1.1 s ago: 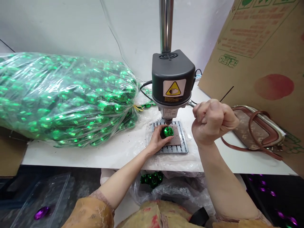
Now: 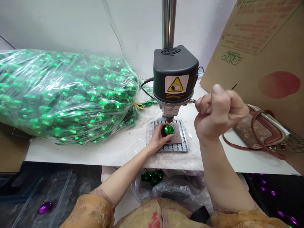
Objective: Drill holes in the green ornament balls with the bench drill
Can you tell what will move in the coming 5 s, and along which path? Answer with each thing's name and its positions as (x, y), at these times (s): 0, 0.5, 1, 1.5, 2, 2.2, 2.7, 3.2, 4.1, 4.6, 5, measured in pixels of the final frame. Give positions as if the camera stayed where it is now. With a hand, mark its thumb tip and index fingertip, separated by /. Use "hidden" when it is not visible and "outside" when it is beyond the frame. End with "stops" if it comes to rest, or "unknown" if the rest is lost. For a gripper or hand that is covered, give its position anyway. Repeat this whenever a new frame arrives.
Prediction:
drill feed lever: (198, 103) (197, 101) (197, 103) (201, 106) (202, 105) (201, 106) (198, 106) (197, 101) (198, 99) (194, 107) (192, 106)
green ornament ball: (169, 130) (164, 184) hidden hidden hidden hidden hidden hidden hidden hidden hidden
open translucent plastic collection bag: (170, 187) (170, 187) (173, 192) outside (185, 223) (180, 216) (161, 185) stops
left hand: (174, 134)/(168, 125) (165, 195)/(167, 184) (164, 206)/(161, 203) (172, 216)/(170, 226) outside outside (115, 151)/(118, 145) (114, 113)/(110, 104) (113, 119)/(114, 117) (148, 114)/(151, 111) (149, 110)/(148, 107)
right hand: (214, 89)/(211, 115) (219, 69)/(215, 97) (222, 67)/(221, 93) (226, 77)/(220, 93) (226, 73)/(217, 91) (222, 67)/(213, 95) (215, 73)/(210, 102) (214, 76)/(208, 102) (214, 76)/(207, 102) (213, 78)/(212, 104) (212, 78)/(213, 106)

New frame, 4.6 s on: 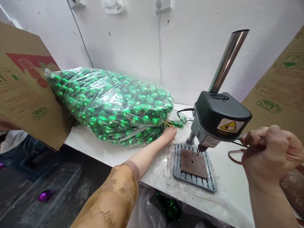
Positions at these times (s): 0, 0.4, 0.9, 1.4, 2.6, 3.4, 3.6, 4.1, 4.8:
drill feed lever: (243, 143) (241, 142) (243, 139) (245, 137) (248, 140) (249, 139) (248, 139) (243, 142) (240, 144)
green ornament ball: hidden hidden (172, 129) (177, 127) (190, 152) (196, 157) stops
left hand: (173, 134)/(176, 132) (175, 131)/(174, 127) (172, 139)/(172, 141) (178, 132)/(179, 127) (192, 152)/(188, 146) (200, 164)/(195, 151) stops
right hand: (269, 125)/(264, 147) (270, 126)/(265, 148) (271, 126)/(265, 146) (271, 125)/(264, 146) (282, 127)/(267, 146) (281, 127)/(266, 144) (277, 127)/(267, 147) (267, 142)/(262, 163) (257, 153)/(258, 170)

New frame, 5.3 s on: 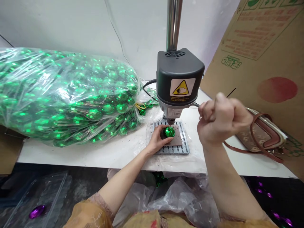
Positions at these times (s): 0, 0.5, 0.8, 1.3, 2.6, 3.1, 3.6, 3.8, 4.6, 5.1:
drill feed lever: (200, 106) (201, 100) (201, 101) (201, 101) (201, 100) (202, 100) (203, 100) (203, 100) (200, 107) (199, 108)
green ornament ball: (169, 132) (162, 146) (160, 153) (160, 183) hidden hidden hidden hidden hidden hidden
green ornament ball: (142, 111) (142, 111) (142, 111) (142, 111) (159, 122) (161, 128) (166, 132) (168, 133) stops
left hand: (174, 137)/(168, 127) (169, 152)/(162, 140) (169, 161)/(162, 147) (164, 198)/(165, 187) (157, 117)/(159, 115) (165, 131)/(161, 122) (170, 136)/(166, 126) (172, 137)/(168, 126) stops
right hand: (217, 96)/(214, 120) (221, 66)/(218, 95) (223, 66)/(218, 96) (223, 65)/(217, 95) (223, 67)/(216, 95) (224, 64)/(218, 94) (225, 64)/(217, 94) (227, 64)/(216, 94) (221, 95)/(215, 120) (217, 106)/(217, 126)

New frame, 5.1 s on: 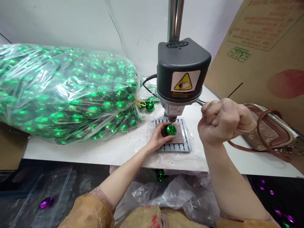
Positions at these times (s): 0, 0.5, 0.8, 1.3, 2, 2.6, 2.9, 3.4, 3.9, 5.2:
drill feed lever: (203, 104) (201, 108) (201, 108) (206, 94) (205, 94) (205, 95) (206, 95) (207, 96) (207, 96) (202, 107)
green ornament ball: (171, 130) (171, 130) (171, 130) (165, 136) hidden hidden hidden hidden hidden hidden
green ornament ball: (150, 106) (150, 106) (150, 106) (150, 106) (149, 107) (157, 115) (166, 125) (171, 128) stops
left hand: (175, 136)/(170, 124) (175, 136)/(170, 124) (175, 136)/(170, 124) (173, 143)/(168, 132) (152, 112)/(155, 110) (159, 114)/(156, 109) (167, 127)/(164, 119) (172, 135)/(169, 122) (175, 134)/(170, 124) (175, 134)/(169, 124)
right hand: (225, 103)/(223, 124) (215, 113)/(220, 130) (215, 114)/(218, 132) (229, 56)/(223, 89) (233, 56)/(224, 90) (233, 55)/(227, 89) (233, 55)/(226, 89) (236, 56)/(226, 89) (234, 55)/(226, 90) (216, 113)/(218, 130)

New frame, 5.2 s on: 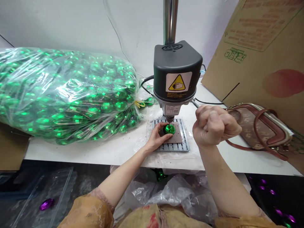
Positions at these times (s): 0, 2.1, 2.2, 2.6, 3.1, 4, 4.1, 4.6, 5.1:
drill feed lever: (197, 106) (200, 93) (200, 94) (201, 95) (202, 95) (203, 96) (203, 97) (199, 103) (197, 106)
green ornament ball: hidden hidden (154, 109) (163, 125) (166, 128) (169, 130) stops
right hand: (209, 113)/(213, 129) (221, 62)/(214, 92) (222, 62)/(215, 92) (223, 61)/(216, 92) (224, 63)/(215, 93) (224, 63)/(216, 94) (222, 67)/(215, 98) (217, 98)/(216, 121) (211, 110)/(212, 129)

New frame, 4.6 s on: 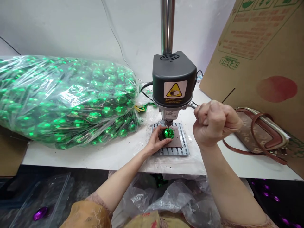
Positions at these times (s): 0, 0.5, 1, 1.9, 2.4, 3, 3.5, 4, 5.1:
drill feed lever: (196, 108) (194, 111) (193, 112) (196, 101) (195, 102) (195, 101) (197, 102) (198, 102) (195, 109)
green ornament ball: (169, 134) (169, 133) (169, 134) (158, 182) hidden hidden hidden hidden hidden
green ornament ball: hidden hidden hidden hidden hidden (151, 118) (164, 131) (169, 134) (168, 133)
left hand: (173, 139)/(167, 128) (173, 139)/(167, 129) (173, 139)/(167, 129) (166, 199)/(166, 182) unknown
right hand: (212, 104)/(213, 125) (206, 115)/(209, 133) (203, 120)/(209, 135) (213, 70)/(211, 98) (213, 72)/(210, 98) (214, 73)/(209, 99) (215, 74)/(211, 100) (217, 74)/(210, 101) (212, 106)/(212, 128)

